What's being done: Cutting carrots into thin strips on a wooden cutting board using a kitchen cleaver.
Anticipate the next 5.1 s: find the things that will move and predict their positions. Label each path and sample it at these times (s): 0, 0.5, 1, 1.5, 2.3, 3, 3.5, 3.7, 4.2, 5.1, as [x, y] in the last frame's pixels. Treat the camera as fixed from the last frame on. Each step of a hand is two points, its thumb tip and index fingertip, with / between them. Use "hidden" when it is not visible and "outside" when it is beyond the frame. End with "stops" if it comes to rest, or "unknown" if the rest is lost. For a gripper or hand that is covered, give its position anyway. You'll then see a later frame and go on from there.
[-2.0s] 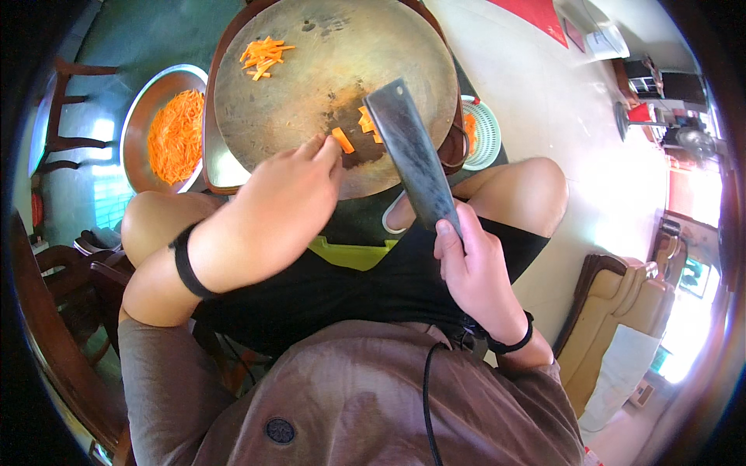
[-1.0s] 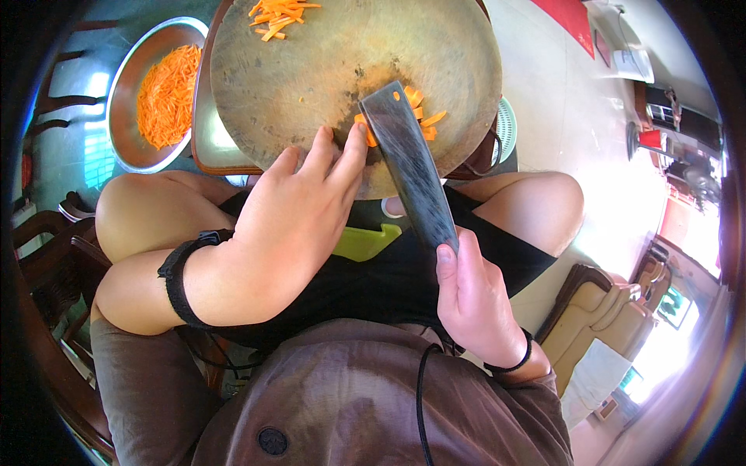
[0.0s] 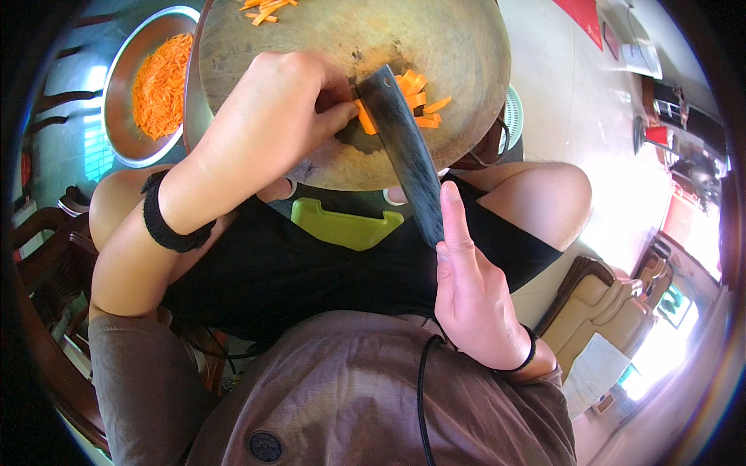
steel cleaver: [403, 154] [402, 150] [400, 140] [409, 170] [446, 168] [458, 167] [449, 168] [449, 165] [436, 170] [423, 172]
carrot slice: [365, 116] [363, 117] [364, 116] [363, 114] [363, 114] [362, 113] [368, 124] [367, 132] [365, 128] [371, 128]
narrow carrot stick: hidden hidden hidden hidden hidden [336, 109] [325, 110] [320, 111] [308, 112] [308, 112]
left hand: [341, 110]/[341, 98] [330, 182]/[352, 132] [330, 186]/[353, 131] [333, 182]/[352, 129] [360, 78]/[391, 76] [319, 94]/[333, 79] [346, 120]/[359, 109] [344, 127]/[360, 116] [307, 201]/[334, 152] [321, 198]/[352, 150]
right hand: [443, 263]/[450, 182] [441, 265]/[448, 182] [440, 256]/[442, 168] [449, 275]/[447, 201] [483, 239]/[493, 165] [485, 229]/[499, 169] [477, 228]/[490, 170] [477, 230]/[491, 171] [461, 256]/[481, 188] [453, 262]/[466, 196]

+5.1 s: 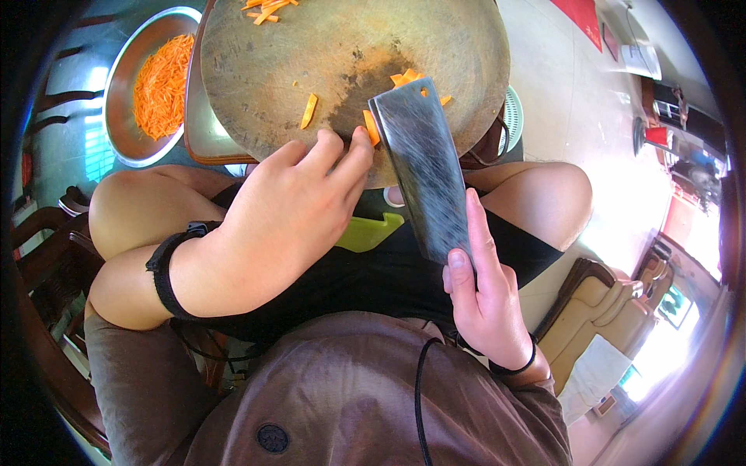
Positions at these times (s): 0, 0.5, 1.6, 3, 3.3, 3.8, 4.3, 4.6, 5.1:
steel cleaver: [423, 171] [421, 173] [418, 176] [452, 195] [471, 190] [446, 193] [430, 186] [428, 182] [417, 193]
left hand: [321, 197]/[352, 149] [323, 202]/[353, 150] [323, 200]/[349, 151] [324, 138]/[349, 110] [346, 127]/[369, 112] [330, 147]/[362, 122] [315, 191]/[355, 131] [310, 193]/[347, 137] [307, 198]/[333, 146]
right hand: [454, 261]/[466, 195] [451, 265]/[462, 200] [450, 276]/[460, 204] [471, 282]/[495, 217] [485, 262]/[512, 203] [463, 268]/[486, 206] [456, 267]/[473, 203] [459, 267]/[473, 203] [449, 280]/[459, 215]

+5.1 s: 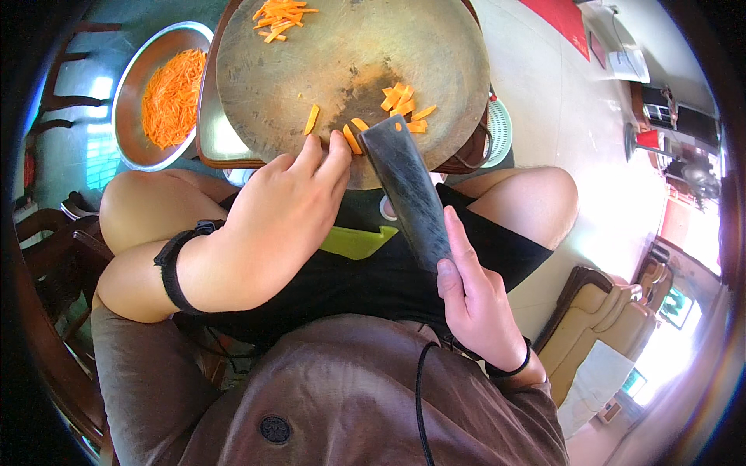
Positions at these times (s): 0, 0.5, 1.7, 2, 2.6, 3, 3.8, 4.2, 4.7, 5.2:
steel cleaver: [408, 192] [399, 185] [408, 207] [458, 190] [451, 190] [447, 191] [439, 188] [422, 190] [397, 178] [395, 177]
thin carrot strips: [352, 140] [352, 139] [353, 138] [335, 105] [302, 49] [281, 13] hidden hidden hidden hidden
left hand: [309, 197]/[333, 152] [316, 211]/[335, 166] [308, 195]/[329, 162] [331, 155]/[342, 140] [338, 152]/[350, 137] [271, 8]/[282, 0] [344, 125]/[347, 117] [314, 157]/[322, 145] [308, 202]/[327, 152] [308, 200]/[333, 154]
right hand: [441, 272]/[446, 210] [435, 272]/[439, 205] [446, 295]/[446, 232] [471, 263]/[493, 207] [467, 256]/[486, 200] [463, 257]/[481, 203] [456, 257]/[475, 201] [447, 264]/[462, 204] [430, 265]/[437, 192] [431, 267]/[439, 194]

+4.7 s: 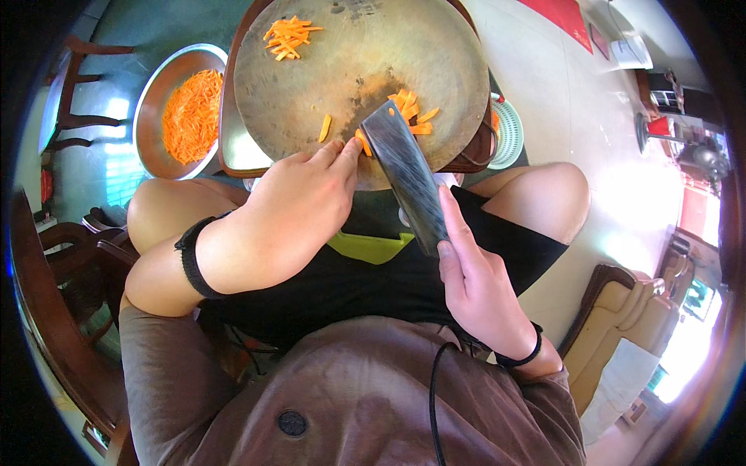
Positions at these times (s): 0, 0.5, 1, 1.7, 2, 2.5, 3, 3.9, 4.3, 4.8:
steel cleaver: [407, 177] [405, 176] [398, 169] [386, 158] [414, 199] [455, 186] [450, 184] [439, 187] [434, 178] [415, 176]
narrow carrot stick: [324, 128] [324, 128] [324, 128] [324, 128] [324, 128] hidden hidden [327, 126] [368, 145] [366, 138]
left hand: [325, 205]/[341, 157] [325, 202]/[346, 159] [322, 202]/[343, 158] [326, 206]/[339, 161] [327, 190]/[341, 159] [351, 144]/[354, 134] [366, 162]/[378, 150] [316, 129]/[329, 106] [356, 151]/[358, 134] [332, 199]/[350, 158]
right hand: [444, 259]/[444, 188] [445, 262]/[446, 189] [440, 262]/[439, 186] [438, 265]/[418, 192] [459, 288]/[448, 224] [477, 250]/[490, 193] [471, 247]/[486, 190] [465, 248]/[475, 191] [460, 243]/[470, 185] [450, 255]/[453, 188]

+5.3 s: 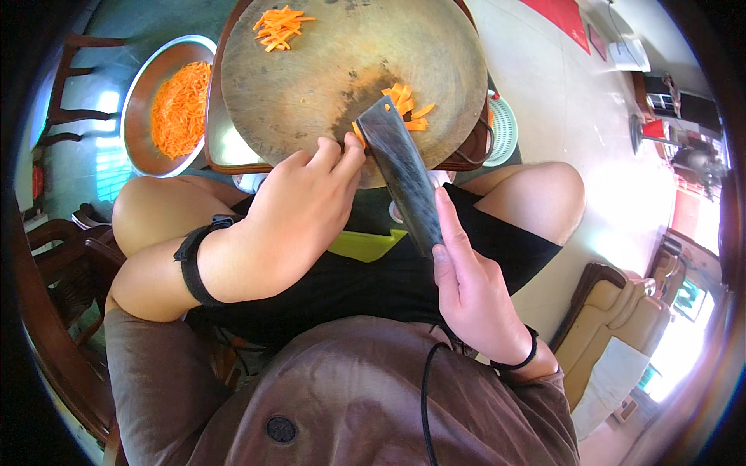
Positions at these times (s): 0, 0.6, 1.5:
right hand: [440, 264]/[442, 189] [439, 272]/[436, 195] [447, 288]/[430, 225]

